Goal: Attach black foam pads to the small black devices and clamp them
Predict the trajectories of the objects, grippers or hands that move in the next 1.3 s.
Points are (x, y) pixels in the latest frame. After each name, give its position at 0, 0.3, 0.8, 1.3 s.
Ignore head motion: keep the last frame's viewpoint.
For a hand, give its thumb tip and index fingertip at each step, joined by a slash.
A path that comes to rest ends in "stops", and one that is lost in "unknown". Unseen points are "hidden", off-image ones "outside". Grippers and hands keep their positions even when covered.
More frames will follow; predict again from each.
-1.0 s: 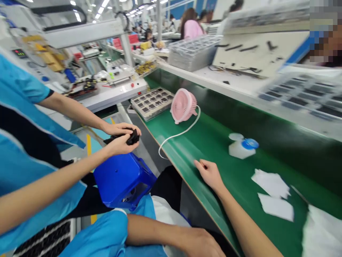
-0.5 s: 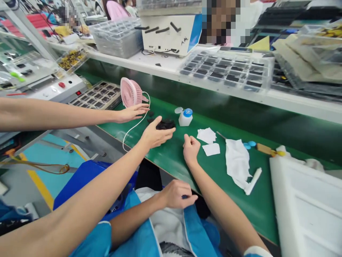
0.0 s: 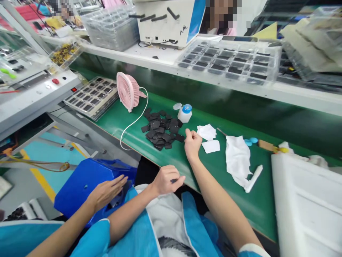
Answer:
pile of black foam pads: (162, 130) (163, 130) (156, 129) (149, 131)
left hand: (186, 177)/(177, 184) (153, 132)/(151, 129) (158, 116)/(153, 108) (162, 120)/(164, 115)
right hand: (188, 129)/(191, 140) (178, 130)/(186, 126) (163, 138)/(176, 122) (160, 145)/(169, 124)

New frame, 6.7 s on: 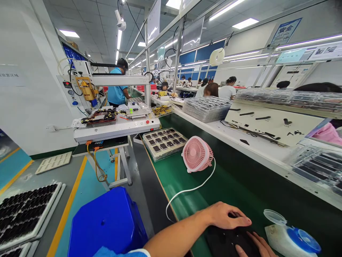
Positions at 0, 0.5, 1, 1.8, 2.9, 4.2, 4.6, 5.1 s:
pile of black foam pads: (231, 241) (231, 241) (233, 248) (239, 249) (258, 251) outside (261, 253) (255, 250)
left hand: (253, 225)/(251, 224) (252, 225)/(251, 224) (253, 227)/(252, 226) (239, 225)/(237, 204) outside/(258, 224) outside/(276, 237) outside/(259, 217) (257, 233)/(258, 220)

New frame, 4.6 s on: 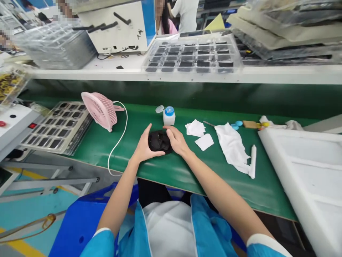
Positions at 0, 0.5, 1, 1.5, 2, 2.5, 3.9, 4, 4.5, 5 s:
pile of black foam pads: (159, 141) (157, 143) (157, 142) (156, 147) (157, 151) (157, 153) (162, 153) (163, 153) (167, 152) (182, 146)
left hand: (164, 154)/(152, 124) (150, 136)/(153, 126) (146, 134)/(152, 128) (151, 132)/(154, 127) (153, 133)/(156, 129) (155, 134)/(159, 130) (166, 165)/(160, 135) (167, 167)/(162, 134) (172, 164)/(169, 139) (191, 161)/(186, 132)
right hand: (165, 130)/(161, 128) (155, 138)/(156, 131) (153, 152)/(157, 127) (151, 159)/(148, 134) (153, 155)/(149, 134) (152, 155)/(150, 136) (161, 162)/(162, 137) (162, 163)/(163, 138) (164, 159)/(164, 138) (178, 139)/(178, 131)

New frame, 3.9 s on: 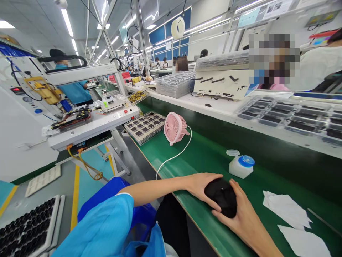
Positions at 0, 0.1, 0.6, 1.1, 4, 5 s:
pile of black foam pads: (221, 196) (222, 198) (226, 200) (255, 211) (256, 209) (249, 204)
loose stack of white sheets: (286, 208) (286, 208) (286, 208) (286, 208) (286, 208) (280, 198)
left hand: (223, 213)/(226, 176) (223, 216)/(230, 177) (229, 220)/(237, 189) (269, 243)/(271, 198) (262, 231)/(269, 196) (250, 218)/(257, 188)
right hand: (214, 205)/(229, 180) (214, 207)/(230, 182) (218, 204)/(228, 183) (254, 198)/(252, 189) unknown

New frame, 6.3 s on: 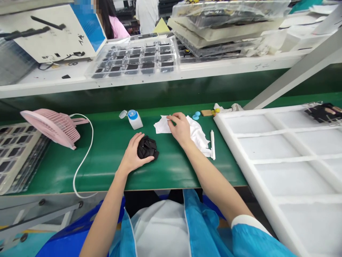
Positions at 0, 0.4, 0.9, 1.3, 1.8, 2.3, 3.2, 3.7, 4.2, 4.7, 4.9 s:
pile of black foam pads: (148, 148) (148, 149) (146, 152) (145, 155) (143, 156) (143, 156) (147, 153) (147, 154) (147, 154) (138, 154) (135, 153)
loose stack of white sheets: (162, 126) (161, 126) (161, 129) (164, 130) (165, 129) (165, 129) (168, 129) stops
left hand: (152, 156)/(145, 135) (153, 158)/(145, 135) (156, 163)/(145, 136) (156, 164)/(142, 136) (155, 165)/(138, 136) (155, 165)/(137, 136) (156, 166)/(140, 135) (154, 164)/(143, 136) (155, 164)/(141, 138) (159, 195)/(144, 170) (154, 192)/(142, 172)
right hand: (168, 120)/(165, 119) (160, 126)/(161, 117) (157, 133)/(157, 126) (158, 134)/(159, 125) (158, 133)/(161, 119) (155, 132)/(162, 120) (146, 154)/(143, 141) (146, 157)/(144, 144) (145, 156)/(143, 143) (144, 151)/(141, 138) (143, 152)/(140, 139)

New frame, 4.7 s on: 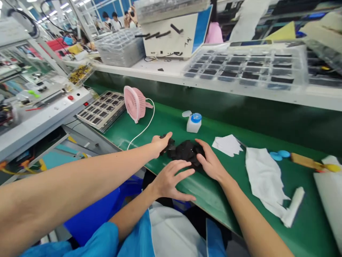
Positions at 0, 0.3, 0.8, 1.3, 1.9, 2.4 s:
pile of black foam pads: (187, 153) (185, 150) (182, 149) (190, 156) (190, 163) (192, 165)
left hand: (197, 202)/(196, 171) (190, 196)/(189, 170) (171, 134)/(166, 124) (190, 154)/(189, 138) (197, 158)/(195, 143) (195, 156)/(194, 146)
right hand: (196, 153)/(195, 140) (195, 153)/(195, 140) (195, 153)/(195, 139) (193, 155)/(195, 141) (191, 154)/(193, 144) (191, 155)/(192, 148)

